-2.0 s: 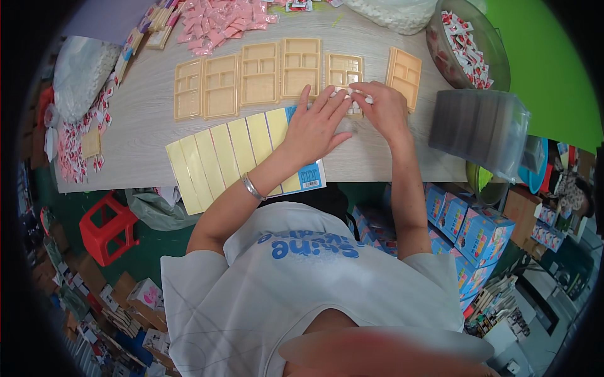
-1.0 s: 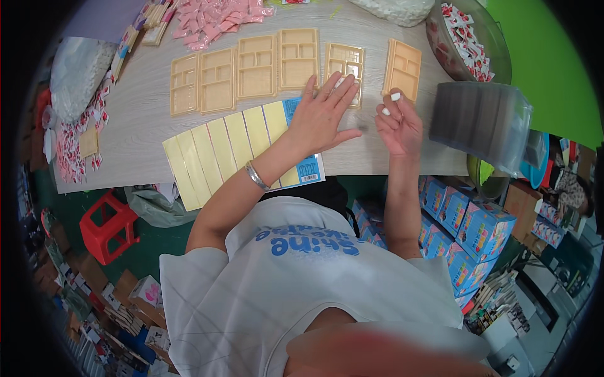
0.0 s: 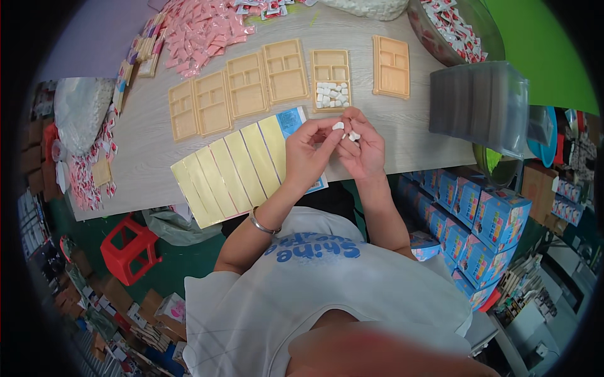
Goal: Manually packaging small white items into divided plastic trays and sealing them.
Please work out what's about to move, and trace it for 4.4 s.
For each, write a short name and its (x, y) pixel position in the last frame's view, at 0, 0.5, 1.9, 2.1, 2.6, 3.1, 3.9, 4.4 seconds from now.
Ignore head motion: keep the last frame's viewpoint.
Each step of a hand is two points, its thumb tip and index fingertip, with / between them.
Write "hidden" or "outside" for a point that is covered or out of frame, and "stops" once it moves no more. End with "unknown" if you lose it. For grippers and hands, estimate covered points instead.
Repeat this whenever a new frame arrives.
small bunch of white candies: (348, 133) (347, 138) (377, 102) (370, 104) (361, 100) (377, 80) hidden hidden
left hand: (340, 133)/(340, 122) (343, 137)/(347, 120) (339, 118)/(341, 87) (341, 126)/(340, 90) (343, 130)/(342, 90) (352, 120)/(352, 80) (328, 99)/(326, 70) (335, 105)/(335, 89)
right hand: (358, 120)/(349, 112) (349, 114)/(335, 113) (358, 94)/(360, 91) (356, 96)/(359, 93) (354, 96)/(358, 91) (376, 80)/(373, 79) (352, 95)/(352, 90) (354, 96)/(353, 90)

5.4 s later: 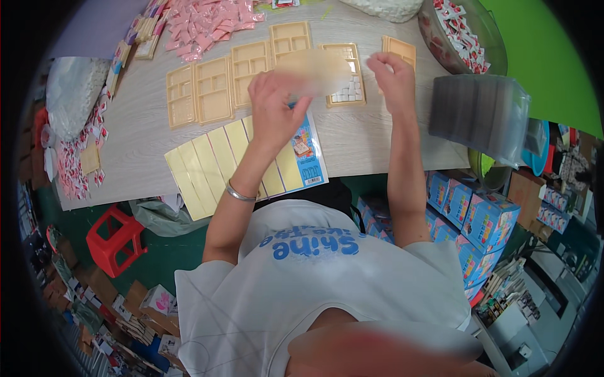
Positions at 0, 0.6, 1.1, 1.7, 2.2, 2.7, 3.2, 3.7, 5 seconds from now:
handful of white candies: hidden hidden hidden (324, 45) (304, 78) (311, 78) (304, 78) (296, 82) (298, 81)
left hand: (314, 93)/(311, 86) (289, 85)/(285, 56) (298, 94)/(291, 55) (300, 94)/(290, 61) (306, 97)/(291, 66) (298, 80)/(300, 74) (293, 85)/(289, 58) (291, 95)/(287, 58) (294, 100)/(288, 67)
right hand: (360, 65)/(360, 61) outside outside (327, 13)/(320, 21) (323, 36)/(317, 40) (319, 77)/(316, 72) (306, 70)/(303, 57) (300, 83)/(293, 67) (308, 85)/(306, 79)

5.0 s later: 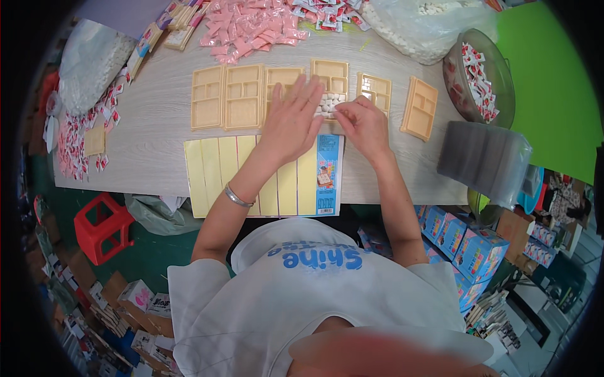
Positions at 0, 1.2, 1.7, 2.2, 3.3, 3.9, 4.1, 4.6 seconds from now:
handful of white candies: hidden hidden hidden hidden (321, 100) (304, 111) stops
left hand: (324, 124)/(324, 91) (348, 143)/(349, 100) (280, 124)/(274, 84) (281, 132)/(266, 91) (304, 129)/(295, 88) (307, 128)/(300, 87) (307, 133)/(298, 95) (309, 147)/(296, 104)
right hand: (340, 112)/(339, 106) (440, 24)/(441, 24) outside (376, 13)/(370, 14) (329, 65)/(328, 79) (317, 86)/(319, 75) (350, 74)/(352, 60) (330, 53)/(330, 46)

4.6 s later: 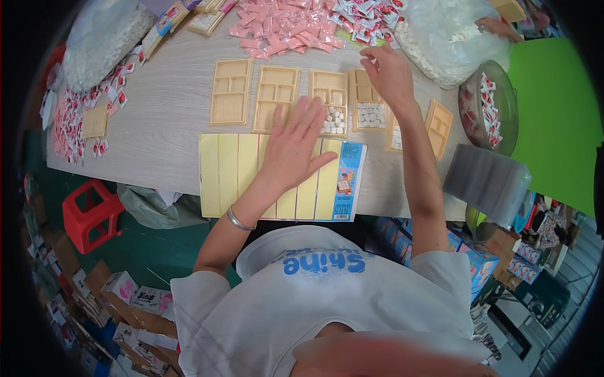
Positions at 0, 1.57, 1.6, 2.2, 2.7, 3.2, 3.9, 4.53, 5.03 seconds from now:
handful of white candies: (332, 122) (332, 113) (333, 113) (325, 105) (337, 111) hidden hidden (333, 113) (340, 112)
few white candies: hidden hidden hidden (337, 111) (368, 105) (359, 107) (353, 106) (344, 112) (402, 102)
left hand: (333, 156)/(326, 111) (335, 126)/(332, 115) (335, 125)/(332, 114) (323, 116)/(323, 108) (332, 114)/(332, 106) (339, 137)/(338, 102) unknown
right hand: (362, 65)/(363, 58) (462, 33)/(464, 27) (465, 32)/(468, 26) (335, 113)/(334, 103) (356, 105)/(356, 97) (354, 103)/(349, 98) (344, 107)/(344, 99) (340, 111)/(339, 103) (391, 96)/(390, 85)

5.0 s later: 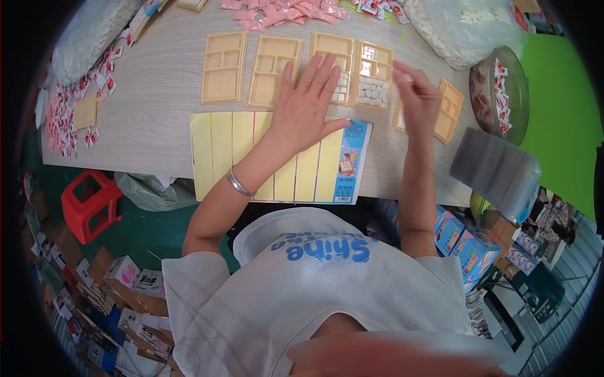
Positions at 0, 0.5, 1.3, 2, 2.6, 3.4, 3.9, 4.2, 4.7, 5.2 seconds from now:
handful of white candies: hidden hidden hidden (499, 23) (307, 56) (333, 59) (298, 81) (316, 72) (342, 76) (254, 80)
beige divided plastic tray: (224, 67) (224, 67) (224, 67) (224, 67) (224, 67) (224, 67) (224, 67) (224, 67) (224, 67) (239, 75)
left hand: (346, 119)/(334, 67) (384, 161)/(379, 99) (286, 260)/(311, 257) (243, 109)/(231, 81) (282, 106)/(269, 70) (282, 95)/(277, 76) (261, 100)/(263, 84) (300, 122)/(281, 76) (241, 90)/(207, 51) (257, 109)/(233, 75)
right hand: (395, 72)/(394, 60) (469, 16)/(470, 15) (442, 26)/(441, 28) (506, 9)/(499, 8) (296, 38)/(299, 36) (340, 36)/(334, 43) (285, 84)/(287, 71) (301, 72)/(301, 66) (349, 58)/(339, 60) (252, 53)/(246, 64)

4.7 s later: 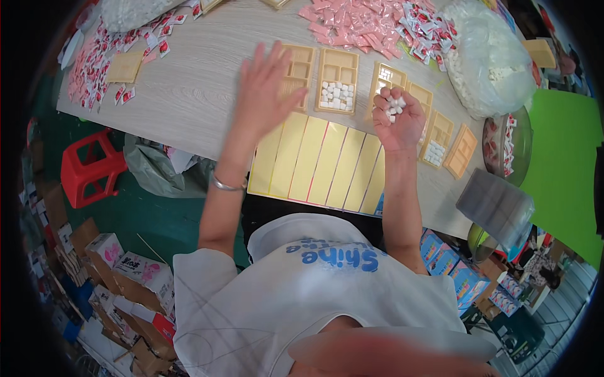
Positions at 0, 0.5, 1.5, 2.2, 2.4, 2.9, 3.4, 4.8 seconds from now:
handful of white candies: (394, 107) (320, 89) (308, 98) (308, 98) (308, 98) (308, 98) (308, 98) hidden
handful of white candies: hidden hidden hidden hidden hidden hidden (508, 80) (330, 94)
beige divided plastic tray: (294, 77) (306, 80) stops
left hand: (306, 94)/(286, 48) (312, 115)/(299, 79) (306, 119)/(293, 82) (308, 118)/(296, 82) (309, 117)/(299, 81) (303, 117)/(293, 81) (310, 120)/(298, 84) (313, 108)/(311, 103)
right hand: (405, 94)/(397, 93) (328, 65)/(320, 73) (491, 59)/(491, 57) (489, 87)/(488, 85) (467, 71)/(466, 70) (471, 69)/(474, 67) (520, 67)/(513, 67) (344, 64)/(330, 84)

